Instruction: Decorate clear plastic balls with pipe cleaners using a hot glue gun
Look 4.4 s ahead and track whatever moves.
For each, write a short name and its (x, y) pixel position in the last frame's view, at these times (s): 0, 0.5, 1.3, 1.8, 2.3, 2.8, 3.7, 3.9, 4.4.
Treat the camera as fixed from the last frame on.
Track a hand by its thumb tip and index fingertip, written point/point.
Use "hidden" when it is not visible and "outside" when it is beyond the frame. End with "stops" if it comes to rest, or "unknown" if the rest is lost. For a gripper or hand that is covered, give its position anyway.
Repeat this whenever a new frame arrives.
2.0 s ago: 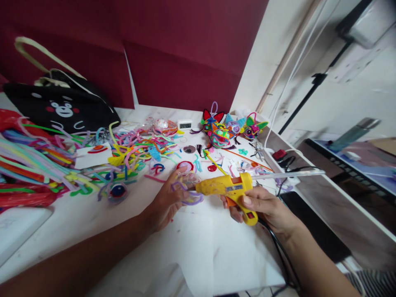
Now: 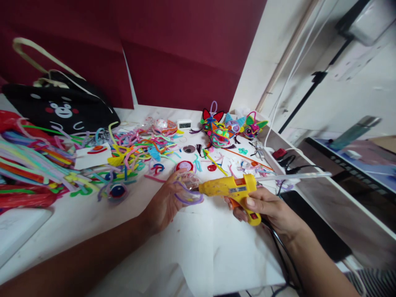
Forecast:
right hand: (244, 200)/(229, 207) (244, 200)/(230, 207) (242, 200)/(228, 209) (244, 202)/(230, 210) (246, 202)/(232, 208) (244, 200)/(238, 216) (244, 201)/(231, 211) (244, 201)/(233, 212) (243, 201)/(230, 210)

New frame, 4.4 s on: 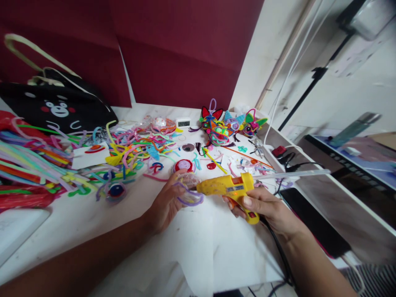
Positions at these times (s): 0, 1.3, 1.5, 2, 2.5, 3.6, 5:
yellow hot glue gun: (233, 188) (236, 189) (237, 189) (238, 188) (243, 190) (209, 222) (209, 222)
clear plastic ball with purple pipe cleaner: (189, 191) (188, 189) (188, 189) (188, 189) (186, 187) (181, 184) (186, 188)
left hand: (186, 186)/(188, 172) (184, 184)/(188, 172) (185, 183)/(188, 173) (185, 183)/(186, 171) (184, 180)/(183, 169) (180, 182)/(175, 162) (188, 188)/(181, 168)
right hand: (241, 199)/(228, 208) (244, 200)/(233, 209) (244, 200)/(232, 209) (245, 200)/(233, 208) (253, 202)/(236, 205) (197, 188)/(200, 177) (189, 191)/(199, 182)

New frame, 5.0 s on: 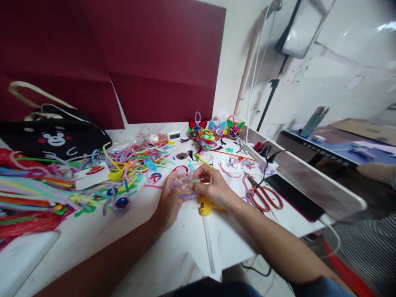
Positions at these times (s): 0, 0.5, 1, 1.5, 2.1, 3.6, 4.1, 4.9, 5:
left hand: (187, 184)/(179, 171) (188, 185)/(182, 174) (188, 183)/(183, 175) (188, 184)/(182, 174) (190, 186)/(183, 175) (186, 183)/(187, 176) (185, 182)/(186, 175) (185, 180)/(186, 171) (185, 180)/(184, 169)
right hand: (188, 186)/(196, 179) (190, 189)/(196, 178) (201, 174)/(203, 174) (194, 186)/(194, 177) (191, 187)/(194, 179) (193, 190)/(197, 175) (193, 190)/(198, 175) (193, 189)/(199, 172) (193, 188)/(199, 171)

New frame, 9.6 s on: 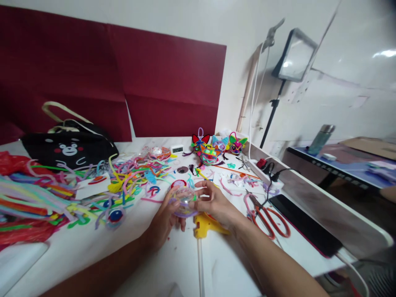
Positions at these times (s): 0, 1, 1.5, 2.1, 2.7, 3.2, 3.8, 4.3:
left hand: (183, 200)/(179, 188) (191, 212)/(179, 183) (188, 211)/(178, 182) (190, 211)/(180, 185) (191, 213)/(179, 186) (186, 200)/(181, 187) (184, 199)/(180, 186) (183, 200)/(181, 187)

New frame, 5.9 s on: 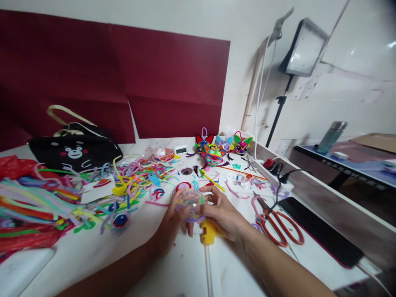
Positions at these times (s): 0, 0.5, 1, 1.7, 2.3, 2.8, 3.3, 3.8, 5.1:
clear plastic ball with purple pipe cleaner: (192, 206) (192, 209) (192, 209) (191, 208) (191, 208) (191, 206) (192, 204) (192, 203) (198, 194)
left hand: (189, 205)/(186, 190) (189, 207)/(187, 191) (189, 207)/(187, 192) (189, 206)/(186, 191) (188, 205)/(184, 191) (190, 206)/(187, 190) (190, 204)/(189, 190) (188, 198)/(192, 192) (179, 194)/(177, 186)
right hand: (196, 210)/(202, 192) (196, 211)/(200, 193) (196, 212)/(201, 194) (198, 211)/(201, 193) (196, 211)/(201, 193) (197, 211)/(202, 193) (196, 210)/(202, 192) (189, 227)/(193, 187) (194, 209)/(200, 184)

